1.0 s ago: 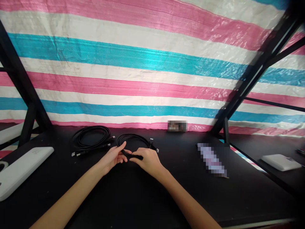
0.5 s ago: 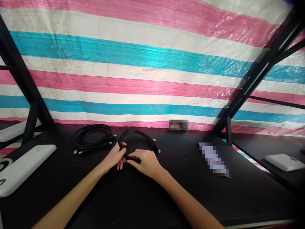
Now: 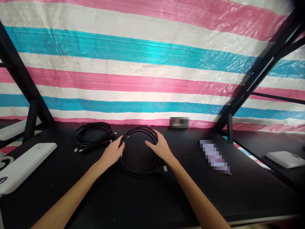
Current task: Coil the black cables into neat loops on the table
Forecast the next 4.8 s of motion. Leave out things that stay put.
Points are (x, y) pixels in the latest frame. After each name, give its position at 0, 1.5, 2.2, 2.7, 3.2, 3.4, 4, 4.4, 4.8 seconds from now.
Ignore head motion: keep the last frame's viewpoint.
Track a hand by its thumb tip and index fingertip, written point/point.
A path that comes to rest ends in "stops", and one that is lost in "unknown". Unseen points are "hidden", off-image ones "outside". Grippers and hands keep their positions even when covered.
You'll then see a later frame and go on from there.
black cable: (140, 151) (139, 161) (137, 165) (137, 167) (138, 157) (145, 138) (139, 139) (141, 147) (140, 146)
right hand: (147, 141)/(151, 130) (145, 139)/(145, 140) (143, 141)/(141, 139) (143, 142)/(137, 136) (150, 132)/(146, 134) (163, 127)/(160, 128) (155, 129)/(151, 128) (151, 132)/(152, 128) (152, 131)/(150, 132)

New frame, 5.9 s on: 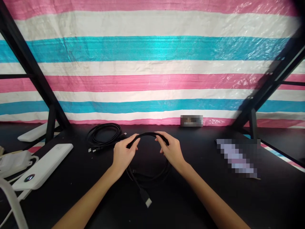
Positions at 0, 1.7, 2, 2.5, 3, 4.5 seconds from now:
black cable: (148, 158) (159, 137) (156, 142) (152, 150) (150, 162) (150, 148)
left hand: (139, 140)/(139, 135) (128, 131)/(131, 132) (138, 136)/(148, 139) (143, 138)/(148, 147) (143, 139)/(132, 153) (127, 130)/(138, 135)
right hand: (157, 137)/(154, 133) (179, 125)/(175, 127) (174, 126)/(170, 128) (164, 130)/(160, 134) (157, 136)/(152, 131) (166, 131)/(168, 136)

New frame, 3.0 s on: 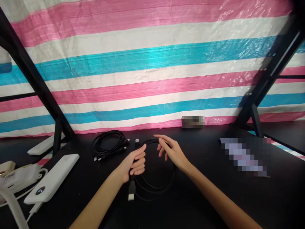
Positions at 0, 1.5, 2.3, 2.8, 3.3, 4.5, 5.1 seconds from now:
black cable: (154, 167) (153, 152) (155, 168) (156, 167) (157, 167) (156, 164) (156, 170)
left hand: (145, 145)/(136, 159) (130, 136)/(141, 140) (141, 140)/(145, 152) (141, 146)/(144, 145) (140, 145)/(144, 145) (140, 141)/(138, 151) (149, 151)/(136, 160)
right hand: (159, 140)/(154, 136) (168, 134)/(170, 140) (159, 138)/(157, 137) (160, 138)/(158, 141) (162, 136)/(161, 139) (159, 141)/(156, 142) (157, 145)/(169, 152)

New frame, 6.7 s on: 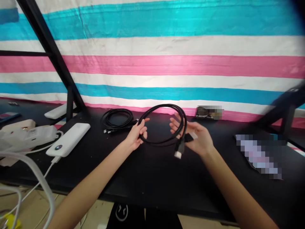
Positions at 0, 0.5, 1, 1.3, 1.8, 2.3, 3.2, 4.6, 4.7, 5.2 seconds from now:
black cable: (162, 124) (164, 145) (168, 126) (163, 131) (164, 128) (158, 147) (161, 146) (163, 122) stops
left hand: (145, 120)/(150, 120) (154, 127)/(152, 127) (157, 134)/(156, 134) (155, 134)/(154, 134) (157, 126)/(155, 136) (151, 130)/(151, 127) (149, 129)/(149, 122) (150, 120)/(145, 115) (151, 120)/(146, 116) (151, 119)/(149, 117)
right hand: (185, 119)/(172, 116) (168, 128)/(166, 127) (180, 120)/(179, 119) (172, 132)/(174, 127) (175, 128)/(172, 126) (167, 135)/(163, 131) (169, 131)/(166, 129) (177, 130)/(178, 126) (177, 129)/(178, 126) (175, 129)/(175, 124)

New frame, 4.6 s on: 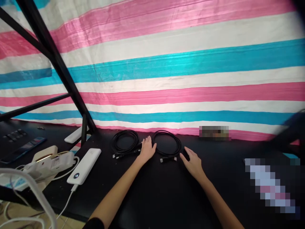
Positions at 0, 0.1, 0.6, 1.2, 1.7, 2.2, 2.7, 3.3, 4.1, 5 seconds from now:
black cable: (125, 141) (125, 141) (125, 141) (125, 141) (124, 138) (129, 128) (158, 154) (163, 148) (165, 159) (177, 161)
left hand: (155, 143)/(150, 136) (156, 143)/(150, 137) (156, 143)/(154, 139) (127, 140)/(125, 139) (115, 135)/(114, 137) (124, 124)/(122, 117) (145, 140)/(148, 144) (141, 139)/(143, 143) (135, 137)/(133, 151) (127, 135)/(131, 136)
right hand: (181, 153)/(183, 148) (182, 153)/(182, 148) (179, 153)/(180, 147) (180, 154)/(179, 147) (179, 153)/(179, 148) (180, 152)/(179, 147) (173, 150)/(173, 141) (185, 146)/(183, 148) (186, 147)/(185, 152) (197, 148)/(201, 152)

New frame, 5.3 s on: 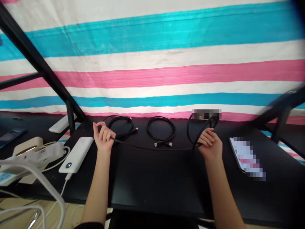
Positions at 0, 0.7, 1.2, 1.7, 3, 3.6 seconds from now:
black cable: (164, 146) (175, 158) (162, 155) (162, 162) (157, 142) (155, 148)
left hand: (94, 122)/(102, 127) (129, 125)/(135, 129) (146, 132)/(149, 135) (155, 144)/(153, 147) (133, 130)/(128, 138) (140, 131)/(135, 139)
right hand: (207, 130)/(209, 133) (200, 127)/(192, 131) (175, 133)/(171, 135) (167, 139)/(165, 137) (192, 126)/(182, 131) (186, 141)/(180, 142)

